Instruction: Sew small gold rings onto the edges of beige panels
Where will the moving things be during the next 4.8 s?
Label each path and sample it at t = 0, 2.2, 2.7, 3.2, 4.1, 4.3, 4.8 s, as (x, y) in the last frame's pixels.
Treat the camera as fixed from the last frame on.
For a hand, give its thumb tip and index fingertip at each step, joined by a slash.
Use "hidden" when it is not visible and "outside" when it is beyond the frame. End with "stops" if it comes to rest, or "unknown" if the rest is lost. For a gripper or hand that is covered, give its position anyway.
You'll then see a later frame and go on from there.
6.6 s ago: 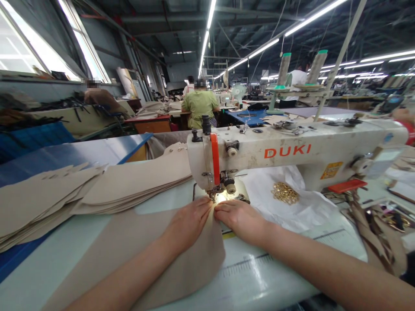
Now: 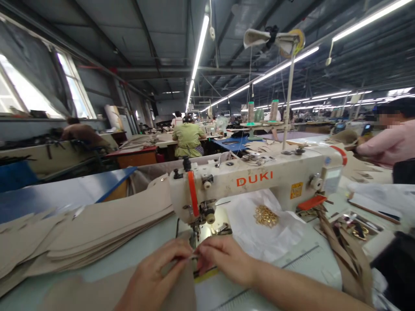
beige panel: (117, 295) (136, 280) (113, 298) outside outside outside outside
small gold ring: hidden hidden hidden (203, 249) (193, 257) (190, 258) (190, 255)
small beige fabric tab: (195, 255) (194, 249) (195, 254) (194, 253) (190, 260) (188, 260) (185, 257)
left hand: (187, 260)/(190, 267) (188, 256)/(194, 255) (189, 258)/(197, 258) (187, 258)/(195, 260) (189, 263)/(192, 269) (188, 260)/(189, 265) (184, 247)/(187, 251)

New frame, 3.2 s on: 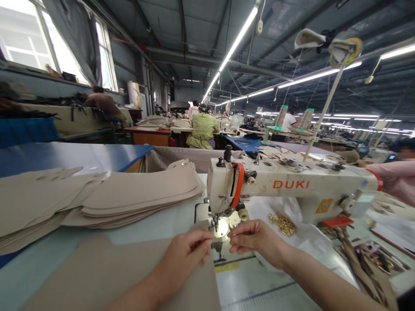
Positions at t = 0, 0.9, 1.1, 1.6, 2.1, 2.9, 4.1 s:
beige panel: (126, 276) (128, 281) (127, 282) (135, 274) (138, 274) (137, 267) (137, 267)
small gold ring: (230, 238) (220, 242) (217, 243) (215, 240) (214, 243) stops
small beige fabric tab: (217, 239) (215, 245) (214, 244) (210, 240) (212, 249) (212, 244) (213, 244)
left hand: (212, 242)/(217, 246) (216, 248)/(215, 254) (215, 244)/(212, 249) (212, 231)/(209, 235) (213, 249)/(210, 250) (208, 249)/(207, 249) (213, 245)/(216, 252)
right hand: (232, 241)/(228, 240) (222, 247)/(221, 244) (221, 243)/(222, 242) (216, 241)/(216, 240) (214, 246)/(215, 244) (217, 246)/(218, 249) (216, 248)/(217, 251)

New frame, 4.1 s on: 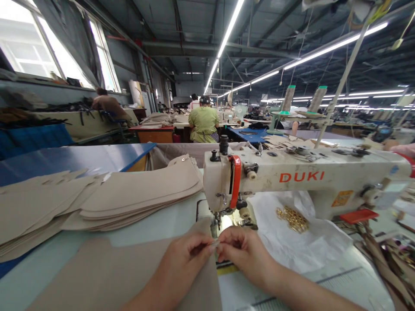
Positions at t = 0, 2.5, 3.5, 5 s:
beige panel: (130, 276) outside outside (125, 303)
left hand: (214, 246)/(217, 254) (205, 252)/(208, 260) (205, 250)/(210, 257) (211, 248)/(212, 257)

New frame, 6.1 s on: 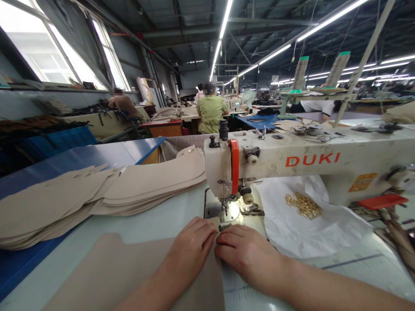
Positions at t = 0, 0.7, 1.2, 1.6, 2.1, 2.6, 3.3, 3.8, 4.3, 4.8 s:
beige panel: (139, 276) (139, 281) (138, 285) (133, 290) (155, 259) (166, 241) (165, 243) (161, 256) (161, 249) (165, 243)
left hand: (216, 231)/(219, 239) (215, 232)/(219, 238) (215, 234)/(218, 239) (209, 240)/(218, 238) (221, 226)/(229, 224) (222, 214)/(230, 213) (223, 213)/(229, 214) (221, 219)/(227, 213) (220, 222)/(228, 217) (218, 219)/(225, 213)
right hand: (219, 262)/(220, 260) (218, 256)/(219, 253) (218, 255)/(217, 252) (218, 256)/(220, 255) (228, 241)/(230, 239) (230, 228)/(229, 226) (231, 228)/(229, 225) (231, 240)/(231, 237) (231, 238)/(233, 237) (230, 234)/(232, 233)

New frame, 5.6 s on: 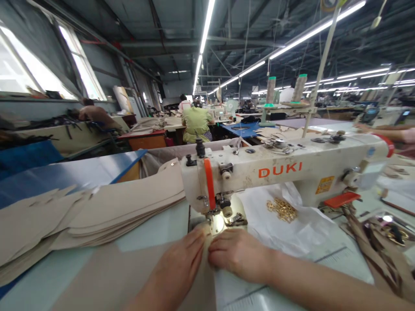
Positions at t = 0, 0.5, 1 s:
beige panel: (133, 283) outside (11, 123)
right hand: (210, 263)/(216, 263) (206, 287)/(206, 285) (207, 275)/(199, 277)

